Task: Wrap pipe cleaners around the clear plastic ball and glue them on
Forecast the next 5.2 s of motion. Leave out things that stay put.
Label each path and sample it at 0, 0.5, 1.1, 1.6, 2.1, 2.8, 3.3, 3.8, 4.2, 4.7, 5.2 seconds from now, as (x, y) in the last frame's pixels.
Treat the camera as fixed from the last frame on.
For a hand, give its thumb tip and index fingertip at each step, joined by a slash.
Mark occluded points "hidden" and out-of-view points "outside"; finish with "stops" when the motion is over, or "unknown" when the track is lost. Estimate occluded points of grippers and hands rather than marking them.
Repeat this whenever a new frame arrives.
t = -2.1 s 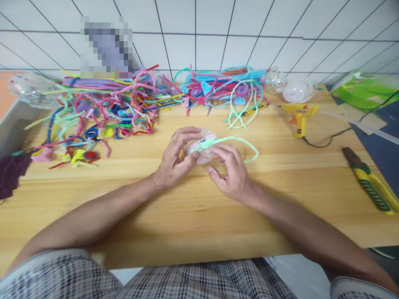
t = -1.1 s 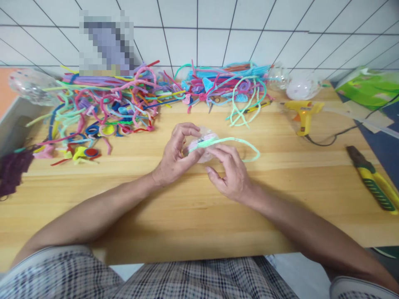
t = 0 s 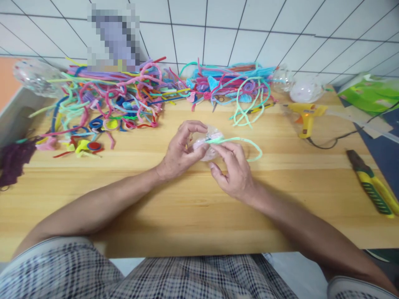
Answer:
mint green pipe cleaner: (234, 139) (214, 142) (213, 140) (213, 141) (215, 140) (212, 136) (211, 137) (211, 138) (210, 139) (212, 140) (214, 141)
left hand: (208, 145)/(206, 132) (206, 146)/(207, 127) (203, 143)/(205, 127) (203, 143)/(206, 128) (208, 145)/(205, 129) (205, 142)/(204, 127) stops
right hand: (212, 163)/(210, 143) (216, 158)/(216, 140) (216, 156)/(215, 136) (214, 157)/(215, 135) (220, 151)/(218, 137) (213, 158)/(216, 135) (214, 157)/(215, 134) (214, 158)/(215, 135) (213, 159)/(213, 139) (214, 159)/(218, 134) (212, 159)/(220, 133)

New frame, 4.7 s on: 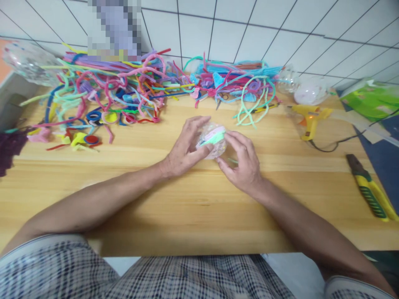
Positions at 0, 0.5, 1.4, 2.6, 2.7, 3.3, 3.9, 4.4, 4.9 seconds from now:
clear plastic ball: (211, 141) (212, 142) (212, 140) (220, 133) (220, 134) (216, 142) (219, 149) (221, 151) (223, 151)
mint green pipe cleaner: (216, 139) (219, 139) (218, 139) (232, 139) (231, 139) (215, 141) (226, 142) (232, 143) (239, 145)
left hand: (212, 149)/(211, 121) (214, 150)/(211, 123) (216, 153)/(213, 121) (199, 125)/(202, 131) (198, 125)/(201, 131) (213, 137)/(209, 122) (222, 164)/(223, 134) (227, 164)/(226, 139) (227, 163)/(227, 140)
right hand: (217, 158)/(224, 133) (215, 158)/(227, 132) (222, 156)/(225, 130) (242, 132)/(227, 125) (240, 134)/(226, 124) (215, 159)/(222, 122) (229, 150)/(230, 133) (226, 153)/(223, 139) (240, 142)/(233, 142)

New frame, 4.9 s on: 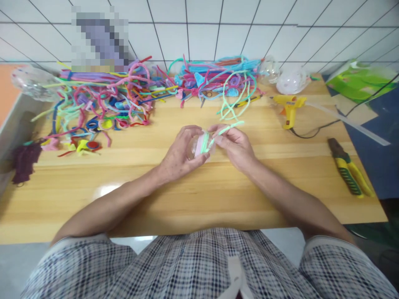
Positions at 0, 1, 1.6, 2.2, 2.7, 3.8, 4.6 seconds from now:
right hand: (212, 137)/(211, 137) (211, 152)/(203, 148) (210, 149)/(209, 146) (209, 151)/(208, 148) (211, 140)/(215, 142) (209, 142)/(215, 141) (208, 142)/(214, 143)

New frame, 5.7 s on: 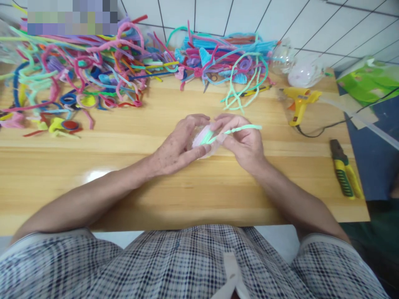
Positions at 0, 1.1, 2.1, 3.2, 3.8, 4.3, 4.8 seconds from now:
left hand: (208, 152)/(213, 125) (210, 157)/(216, 129) (211, 165)/(218, 128) (206, 156)/(218, 123) (211, 157)/(217, 125) stops
right hand: (215, 136)/(220, 138) (215, 139)/(210, 143) (215, 131)/(214, 123) (218, 127)/(218, 123) (220, 124)/(220, 118) (220, 124)/(224, 124) (219, 126)/(221, 124)

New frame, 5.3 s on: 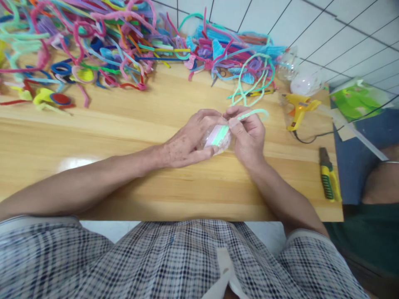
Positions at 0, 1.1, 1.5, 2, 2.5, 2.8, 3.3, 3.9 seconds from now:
left hand: (216, 154)/(231, 126) (214, 154)/(231, 128) (213, 152)/(230, 133) (210, 151)/(228, 128) (219, 146)/(222, 119) (217, 148)/(222, 119) (218, 148)/(225, 121) (215, 150)/(226, 118)
right hand: (230, 120)/(228, 119) (228, 121)/(226, 117) (228, 121)/(225, 118) (227, 119)/(225, 123) (225, 123)/(222, 125) (226, 123)/(223, 125) (227, 123)/(224, 127) (227, 122)/(224, 120)

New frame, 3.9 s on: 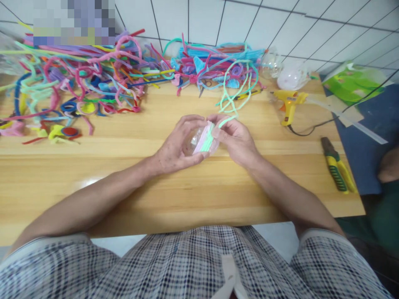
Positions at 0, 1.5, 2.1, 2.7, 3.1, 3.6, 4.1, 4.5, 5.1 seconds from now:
left hand: (207, 157)/(211, 126) (207, 155)/(207, 123) (209, 148)/(204, 122) (209, 153)/(208, 122) (208, 154)/(210, 121) (209, 155)/(212, 123) (207, 155)/(212, 123) (206, 155)/(211, 125) (206, 155)/(211, 126)

